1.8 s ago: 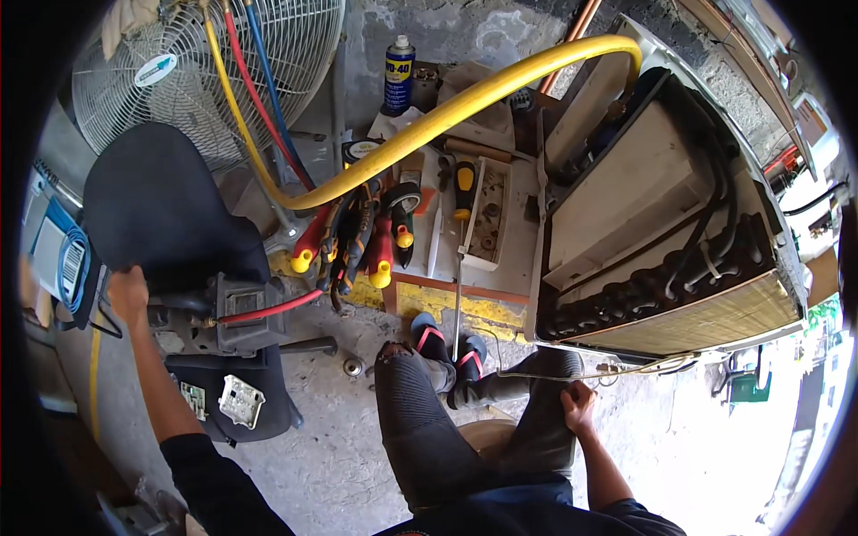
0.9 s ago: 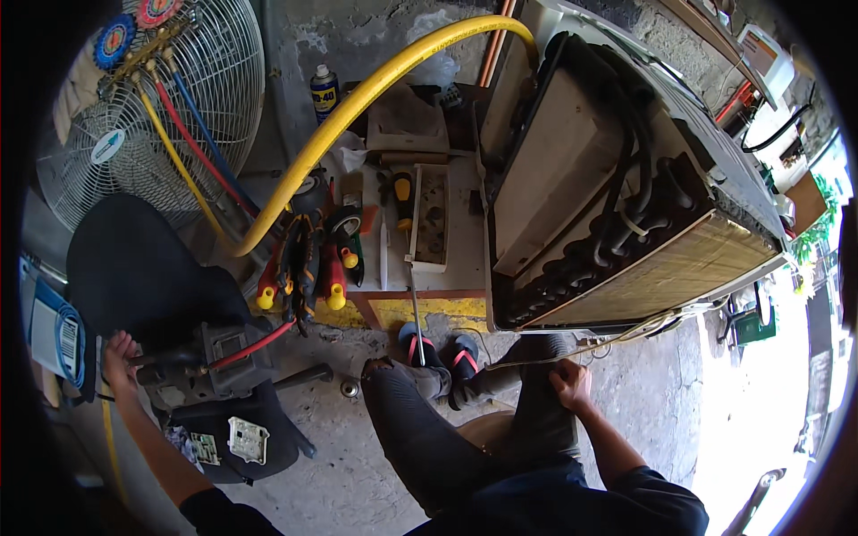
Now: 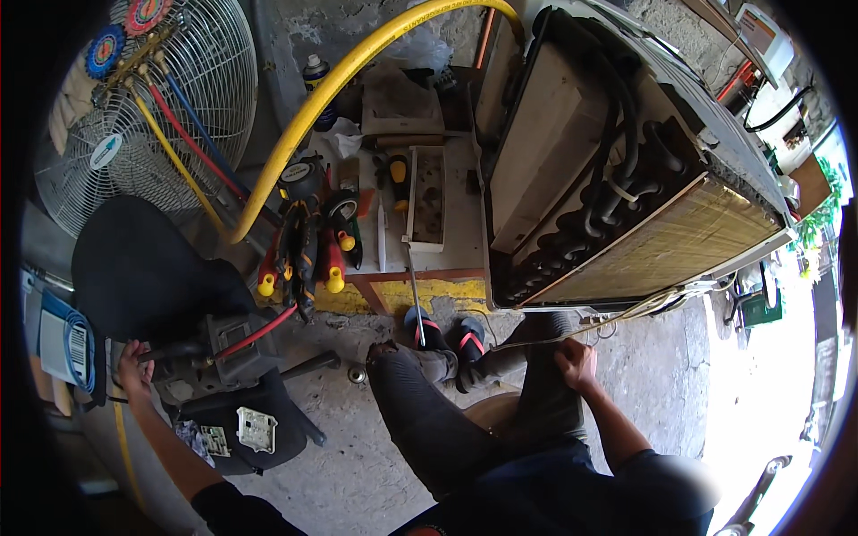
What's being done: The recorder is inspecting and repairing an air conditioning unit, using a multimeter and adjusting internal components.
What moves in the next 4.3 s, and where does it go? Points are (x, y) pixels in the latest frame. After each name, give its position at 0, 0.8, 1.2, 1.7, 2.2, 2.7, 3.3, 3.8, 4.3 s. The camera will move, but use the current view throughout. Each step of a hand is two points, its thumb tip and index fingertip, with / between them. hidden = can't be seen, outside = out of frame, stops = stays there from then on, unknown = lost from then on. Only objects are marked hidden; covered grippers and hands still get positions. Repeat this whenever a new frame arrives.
left hand: (126, 343)/(134, 339) (129, 339)/(136, 333) (135, 339)/(142, 331) (128, 338)/(136, 340) (133, 330)/(132, 330) (135, 319)/(134, 314) (135, 321)/(134, 328) (137, 325)/(136, 340) (135, 328)/(130, 343)
right hand: (559, 358)/(563, 357) (557, 358)/(563, 358) (558, 356)/(563, 356) (551, 352)/(557, 352) (539, 349)/(544, 349) (543, 348)/(547, 348) (544, 348)/(549, 348) (550, 349)/(555, 348) (565, 344)/(566, 341)

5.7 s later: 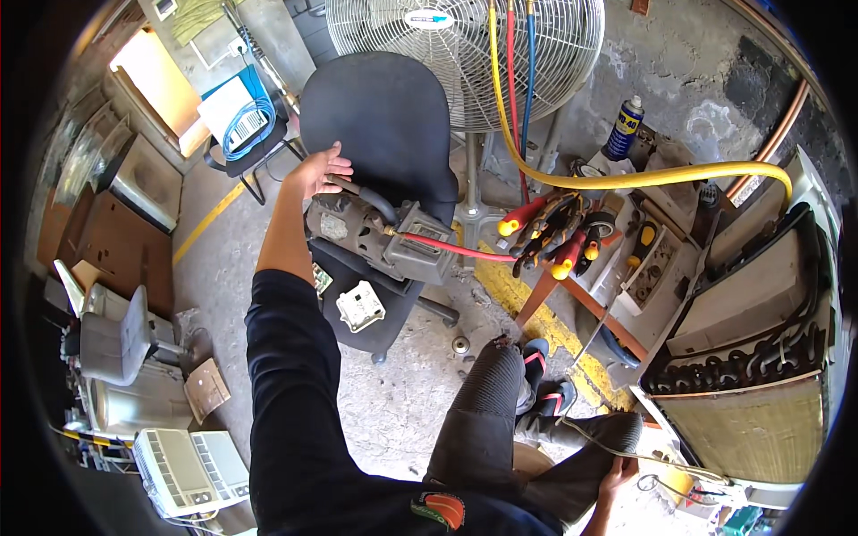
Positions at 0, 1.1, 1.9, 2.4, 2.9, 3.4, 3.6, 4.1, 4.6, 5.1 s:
left hand: (338, 143)/(349, 165) (346, 160)/(347, 176) (359, 162)/(349, 167) (358, 166)/(351, 167) (360, 172)/(350, 171) (360, 172)/(350, 168) (357, 171)/(349, 164) (332, 173)/(337, 176) (340, 174)/(342, 171) (341, 175)/(341, 171)
right hand: (618, 458)/(618, 458) (620, 458)/(619, 459) (616, 449)/(615, 454) (518, 452)/(518, 449) (401, 237)/(404, 226) (407, 235)/(410, 229) (403, 237)/(408, 232) (400, 237)/(408, 235) (394, 235)/(402, 231) (392, 236)/(405, 236)

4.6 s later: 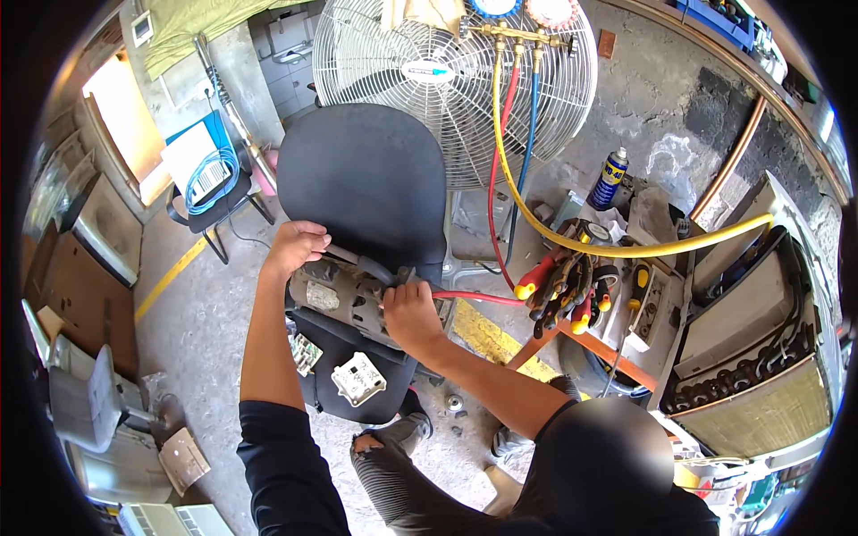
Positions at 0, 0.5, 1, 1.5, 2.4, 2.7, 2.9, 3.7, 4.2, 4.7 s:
left hand: (327, 240)/(326, 236) (326, 240)/(325, 235) (324, 240)/(321, 236) (325, 240)/(320, 236) (311, 200)/(333, 221) (316, 203)/(339, 229) (320, 205)/(346, 232) (323, 207)/(342, 233) (321, 204)/(339, 230) (340, 227)/(349, 237)
right hand: (390, 304)/(398, 299) (387, 305)/(400, 304) (385, 306)/(399, 303) (388, 305)/(400, 304) (327, 244)/(348, 248) (328, 243)/(347, 248) (325, 242)/(344, 247) (324, 246)/(341, 253) (322, 259)/(338, 243) (335, 258)/(341, 228)

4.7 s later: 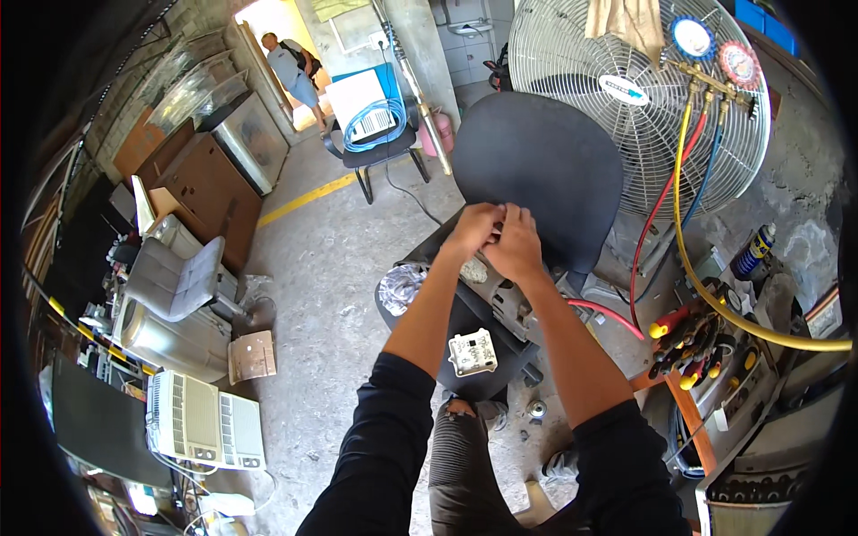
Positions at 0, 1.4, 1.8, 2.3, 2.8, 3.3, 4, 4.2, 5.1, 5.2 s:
left hand: (501, 209)/(506, 221) (473, 202)/(463, 204) (474, 192)/(468, 204) (461, 183)/(450, 187) (464, 180)/(451, 185) (478, 197)/(472, 204) (482, 196)/(475, 202) (473, 194)/(471, 202) (440, 313)/(400, 320) (432, 317)/(395, 321)
right hand: (490, 236)/(504, 211) (593, 533)/(600, 532) (594, 535)/(600, 533) (590, 535)/(597, 535) outside/(595, 535) (598, 532)/(604, 529) (603, 528)/(612, 522) (606, 531)/(607, 530) stops

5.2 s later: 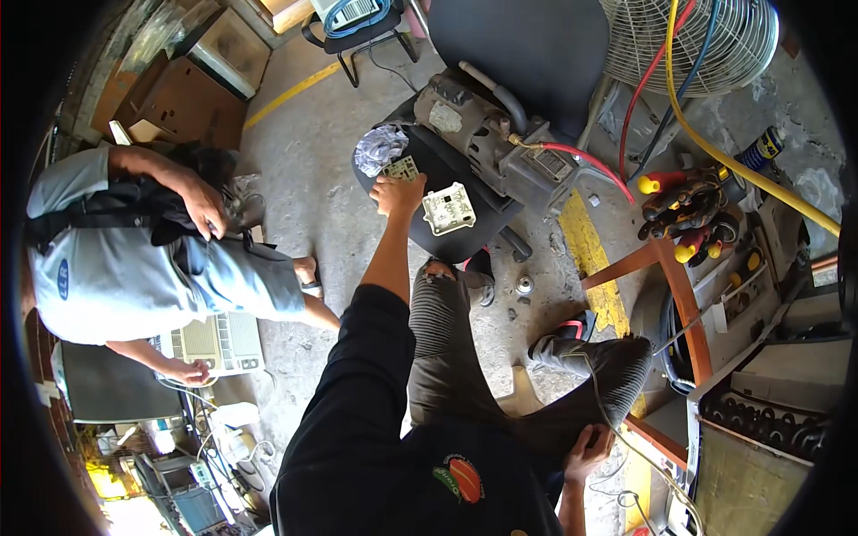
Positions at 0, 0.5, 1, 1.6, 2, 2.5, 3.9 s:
small white and green circuit board: (401, 172) (363, 197) (379, 203) (391, 201) (388, 202) (387, 205) (421, 251)
left hand: (419, 178)/(382, 184) (406, 202)/(351, 200) (428, 217)/(384, 206) (434, 219)/(410, 184) (429, 220)/(405, 184) (424, 222)/(383, 183) (392, 257)/(443, 227)

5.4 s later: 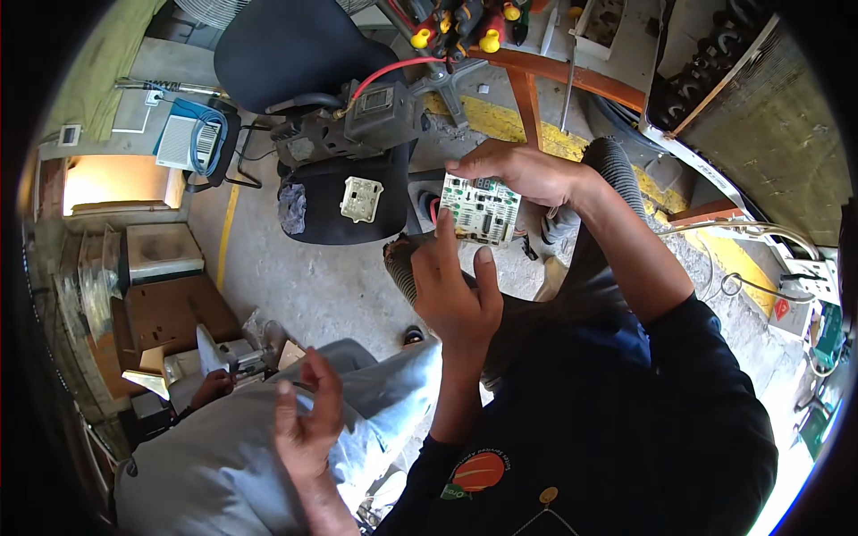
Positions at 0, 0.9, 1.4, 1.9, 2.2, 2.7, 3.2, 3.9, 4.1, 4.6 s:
left hand: (477, 260)/(428, 228) (484, 251)/(435, 219) (484, 249)/(440, 214) (483, 248)/(446, 212) (483, 251)/(447, 215) (481, 251)/(443, 216) (481, 253)/(437, 221) (489, 253)/(444, 219) (487, 252)/(443, 212) (493, 252)/(452, 203)
right hand: (456, 167)/(455, 188) (462, 166)/(453, 186) (463, 160)/(451, 173) (466, 167)/(457, 179) (462, 190)/(454, 188) (458, 179)/(454, 184) (454, 176)/(456, 188) (461, 176)/(452, 187) (459, 170)/(454, 184) (451, 179)/(457, 195)

